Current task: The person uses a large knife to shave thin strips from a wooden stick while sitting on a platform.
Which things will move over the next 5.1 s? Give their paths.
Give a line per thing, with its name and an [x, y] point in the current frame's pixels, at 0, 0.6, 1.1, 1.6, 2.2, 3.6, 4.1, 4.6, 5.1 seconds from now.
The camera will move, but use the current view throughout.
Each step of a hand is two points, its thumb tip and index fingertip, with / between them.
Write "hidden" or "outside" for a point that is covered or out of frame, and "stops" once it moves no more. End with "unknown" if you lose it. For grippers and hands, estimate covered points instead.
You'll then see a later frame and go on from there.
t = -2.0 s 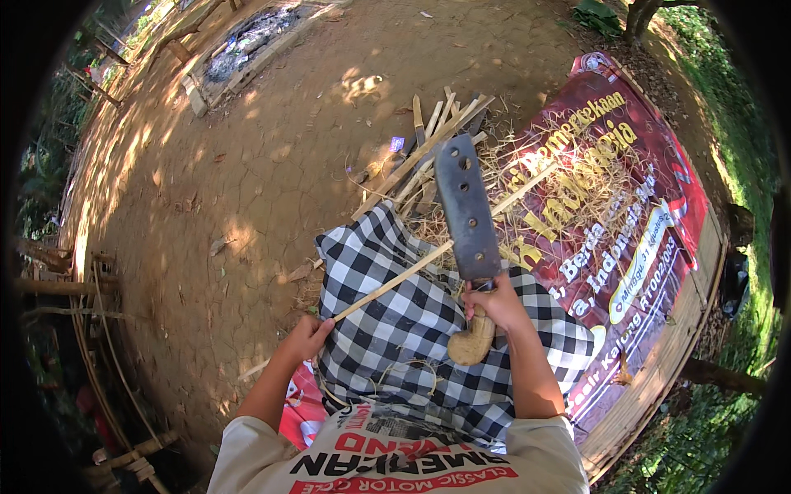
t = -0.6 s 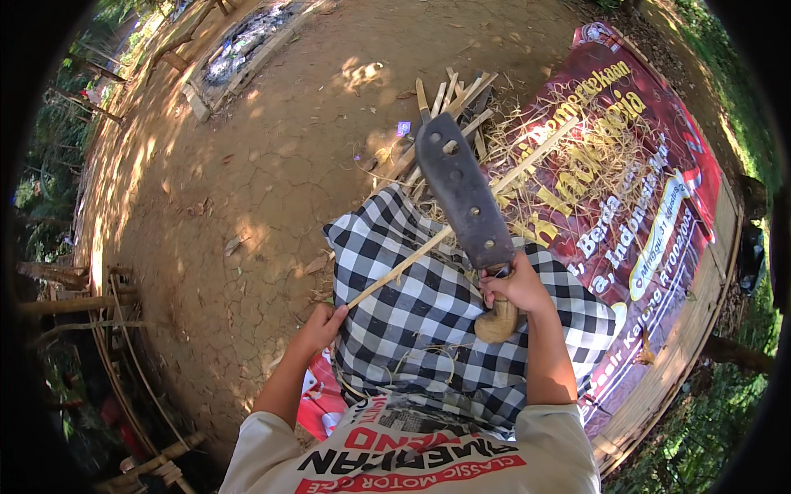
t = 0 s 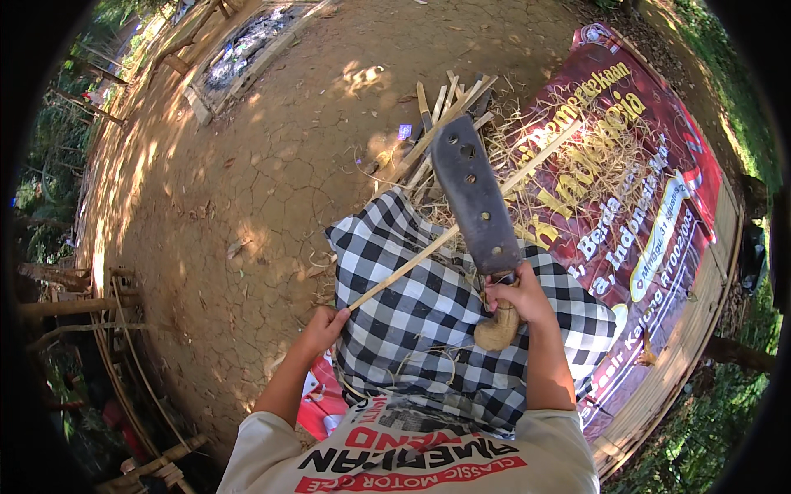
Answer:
large cleaver knife with wooden handle: [483, 220] [515, 216] [477, 229] [546, 230] [559, 230] [521, 210] [466, 242] [440, 246] [450, 239]
long thin bamboo stick: [430, 249] [421, 261] [428, 271] [430, 276] [434, 272] [427, 251] [426, 259] [427, 255] [423, 250]
left hand: [346, 310]/[334, 332] [346, 320]/[337, 323] [344, 314]/[332, 318] [342, 312]/[330, 316] [343, 307]/[330, 314] [346, 304]/[337, 316] stops
right hand: [485, 292]/[489, 279] [498, 277]/[511, 268] [479, 292]/[488, 286] [520, 285]/[530, 279] [537, 290]/[547, 283] [501, 275]/[509, 269] [474, 300]/[482, 292] [457, 308]/[460, 300] [457, 309]/[463, 296]

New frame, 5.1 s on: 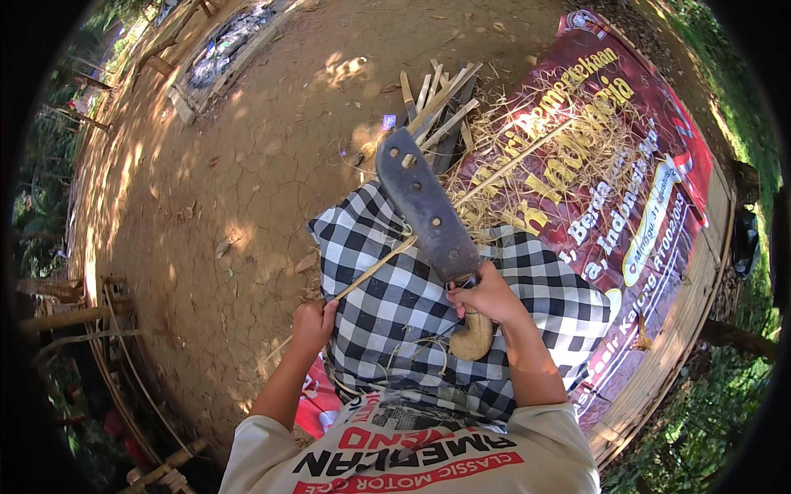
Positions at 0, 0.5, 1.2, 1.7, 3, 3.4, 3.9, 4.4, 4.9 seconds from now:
large cleaver knife with wooden handle: [439, 228] [460, 227] [467, 221] [419, 253] [396, 272] [404, 258] [467, 222] [565, 226] [522, 200]
long thin bamboo stick: [412, 241] [415, 241] [412, 240] [413, 241] [410, 239] [411, 235] [424, 235] [483, 219] [430, 229]
left hand: [335, 301]/[327, 313] [336, 300]/[327, 313] [337, 300]/[328, 313] [335, 300]/[326, 311] [337, 304]/[328, 314] [337, 306]/[328, 312] [369, 302]/[361, 314] [391, 296]/[386, 302] [337, 316]/[330, 324]
right hand: [448, 300]/[453, 287] [454, 297]/[462, 286] [452, 294]/[459, 283] [445, 322]/[443, 305] [424, 331]/[422, 316] [428, 321]/[429, 312] [434, 298]/[449, 292] [497, 273]/[509, 275] [506, 268]/[513, 272]

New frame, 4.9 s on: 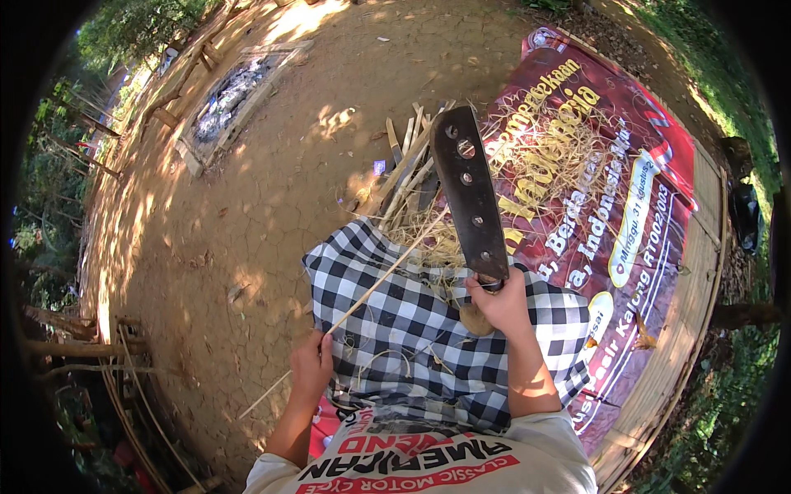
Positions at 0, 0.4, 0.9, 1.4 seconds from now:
large cleaver knife with wooden handle: [476, 216] [484, 221] [487, 235] [477, 251]
long thin bamboo stick: [405, 256] [402, 283] [399, 296] [397, 301]
right hand: [469, 280]/[477, 282] [472, 283]/[482, 275] [476, 292]/[485, 284] [472, 309]/[479, 298]

